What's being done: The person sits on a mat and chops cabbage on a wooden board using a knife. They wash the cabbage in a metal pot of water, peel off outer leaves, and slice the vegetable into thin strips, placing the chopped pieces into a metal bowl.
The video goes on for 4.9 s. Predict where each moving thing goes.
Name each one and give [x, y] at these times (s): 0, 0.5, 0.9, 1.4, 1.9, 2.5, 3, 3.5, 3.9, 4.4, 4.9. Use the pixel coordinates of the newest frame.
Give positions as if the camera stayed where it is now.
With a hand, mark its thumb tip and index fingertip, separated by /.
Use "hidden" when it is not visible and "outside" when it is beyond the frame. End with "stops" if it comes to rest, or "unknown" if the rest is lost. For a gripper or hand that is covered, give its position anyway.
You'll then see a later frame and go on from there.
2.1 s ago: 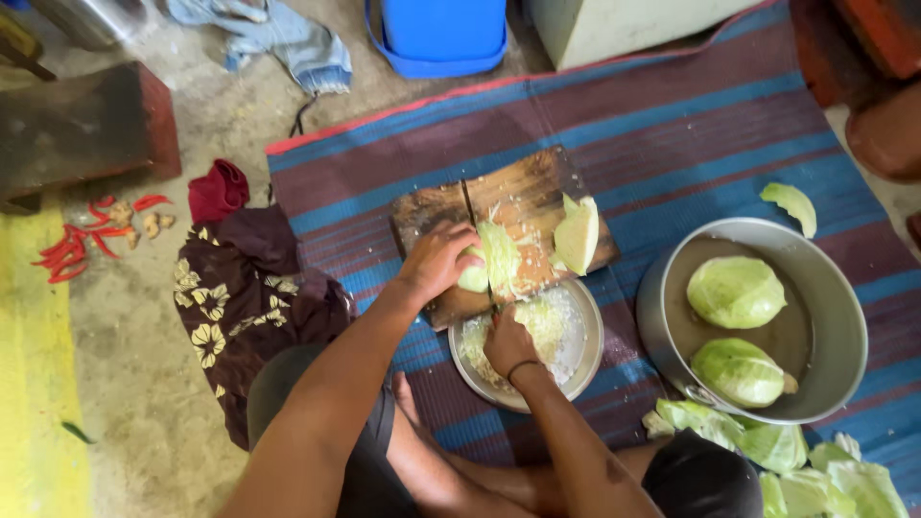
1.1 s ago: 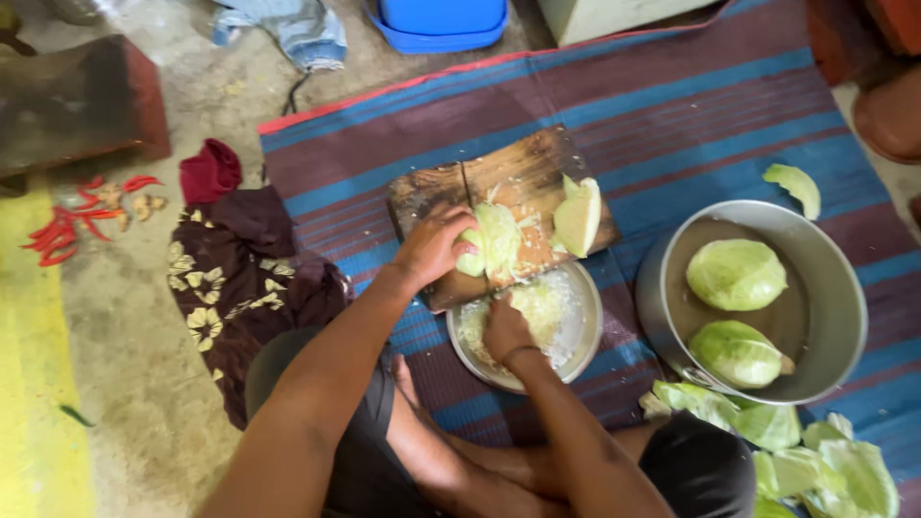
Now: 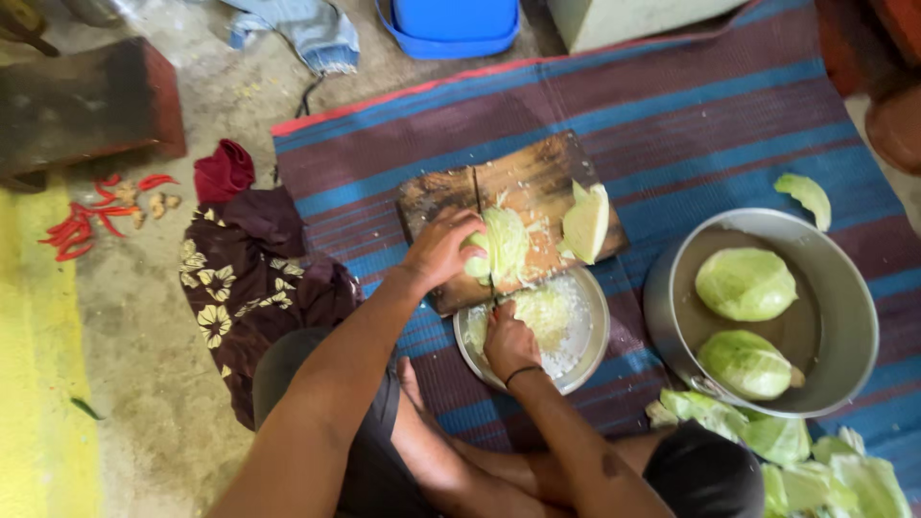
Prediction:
long knife with orange handle: [485, 239] [486, 218] [485, 210] [481, 242] [480, 205] [484, 228] [481, 239] [482, 233] [479, 232] [479, 223] [475, 223]
right hand: [492, 316]/[510, 312] [490, 280]/[507, 276] [491, 278]/[508, 275] [493, 320]/[522, 297] [486, 277]/[501, 273] [489, 311]/[510, 296] [484, 314]/[499, 304] [488, 306]/[504, 301] stops

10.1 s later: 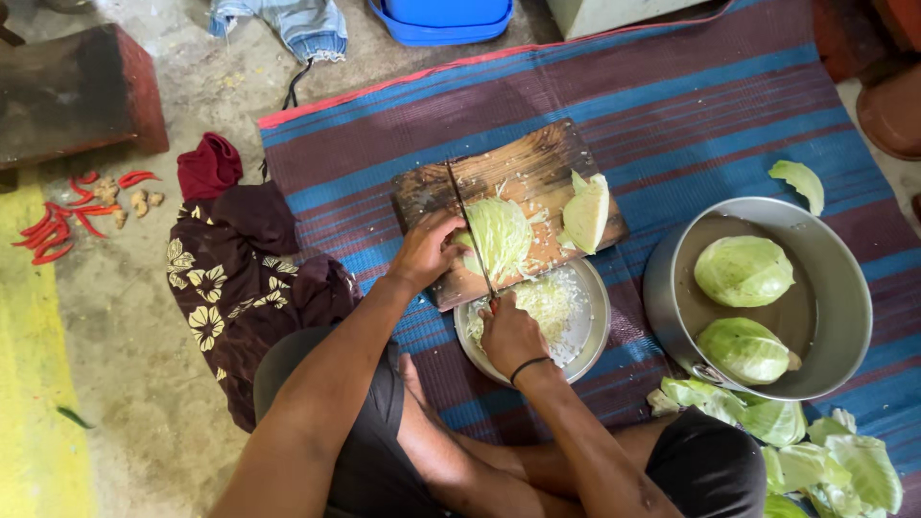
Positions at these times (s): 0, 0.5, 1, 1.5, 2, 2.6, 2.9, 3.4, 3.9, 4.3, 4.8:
long knife with orange handle: [472, 236] [476, 255] [480, 237] [485, 245] [478, 236] [481, 244] [478, 242] [470, 246] [463, 243] [469, 245] [482, 248]
green cabbage piece: [463, 246] [464, 247] [474, 251] [475, 262] [476, 259] [478, 259] [476, 260] [472, 262] [468, 265] [474, 266] [483, 262]
left hand: [467, 250]/[462, 226] [471, 251]/[464, 229] [475, 270]/[475, 231] [467, 253]/[466, 261] [462, 256]/[478, 250] [463, 259]/[469, 254] [462, 257]/[467, 254] [465, 261]/[465, 256] [464, 266]/[465, 260] [470, 273]/[468, 263] [470, 260]/[479, 251]
right hand: [485, 312]/[504, 308] [485, 328]/[501, 325] [491, 306]/[506, 306] [515, 324]/[526, 319] [500, 326]/[516, 311] [502, 325]/[513, 312] [509, 323]/[523, 312] [493, 324]/[505, 313] [491, 308]/[501, 299] [491, 311]/[507, 293] [518, 324]/[531, 311]

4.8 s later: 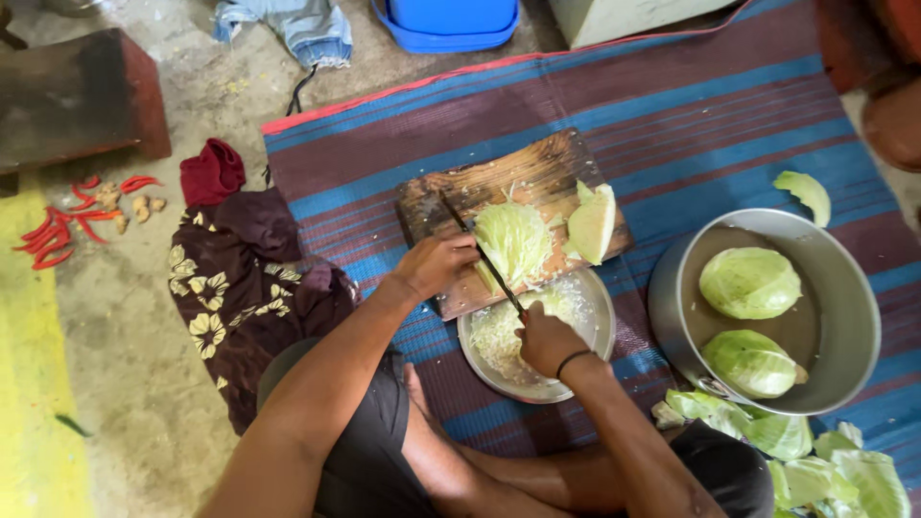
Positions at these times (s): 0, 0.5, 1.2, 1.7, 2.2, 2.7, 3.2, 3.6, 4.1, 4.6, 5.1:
long knife with orange handle: [482, 255] [480, 254] [472, 249] [479, 257] [465, 241] [463, 248] [467, 258] [491, 246] [631, 293] [627, 305] [530, 269]
green cabbage piece: [484, 269] [491, 259] [485, 266] [489, 262] [482, 250] [485, 254] [487, 256] [548, 241] stops
pale cabbage wedge: [591, 223] [591, 223] [591, 223] [591, 223] [591, 223] [591, 223] [591, 223] [591, 223] [591, 223] [592, 241] [451, 194]
left hand: [471, 267]/[480, 258] [463, 262]/[475, 259] [459, 264]/[465, 261] [461, 267]/[471, 264] [462, 255]/[466, 258] [451, 263]/[464, 260] [459, 258]/[468, 259] [462, 258]/[468, 250] [597, 250]/[603, 168] [586, 266]/[590, 219] [464, 198]/[435, 155]
right hand: [518, 331]/[531, 318] [507, 336]/[516, 321] [509, 324]/[524, 306] [504, 336]/[516, 322] [501, 321]/[512, 304] [498, 333]/[511, 321] [494, 336]/[508, 325] [505, 327]/[520, 331] [605, 369]/[607, 371] [603, 377]/[603, 382] [528, 351]/[535, 352]

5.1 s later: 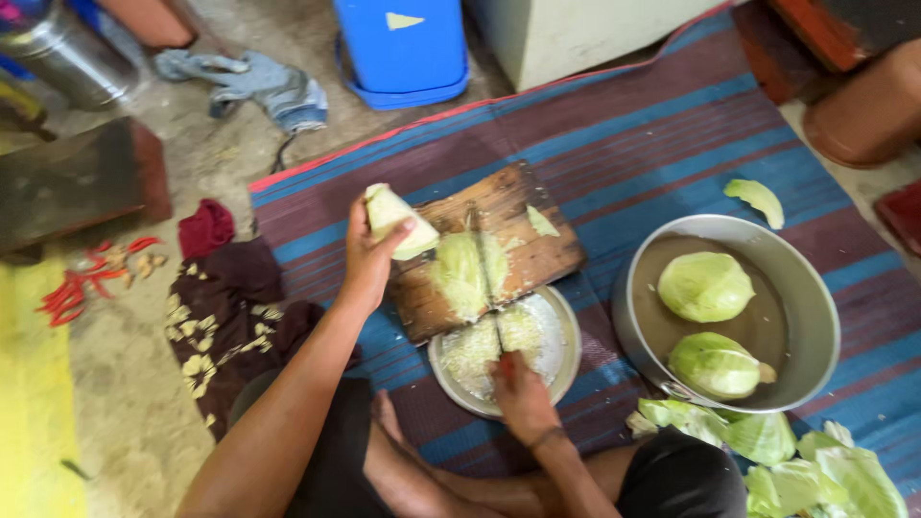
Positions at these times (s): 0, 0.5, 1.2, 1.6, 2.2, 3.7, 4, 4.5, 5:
long knife with orange handle: [489, 288] [441, 283] [461, 266] [456, 270] [457, 244] [448, 243] [454, 263] [452, 255] [451, 281]
pale cabbage wedge: [399, 223] [417, 256] [442, 285] [437, 281] [433, 286] [432, 291] stops
left hand: [411, 226]/[383, 189] [413, 280]/[415, 234] [445, 304]/[454, 262] [449, 297]/[444, 262] [443, 303]/[453, 271] [446, 300]/[450, 272] [445, 306]/[449, 275] [448, 308]/[449, 280] [446, 303]/[445, 271]
right hand: [493, 368]/[501, 369] [463, 344]/[476, 344] [471, 336]/[489, 336] [462, 340]/[479, 339] [459, 325]/[477, 321] [455, 322]/[474, 316] [458, 334]/[475, 328] [459, 330]/[474, 327] [458, 343]/[472, 339]

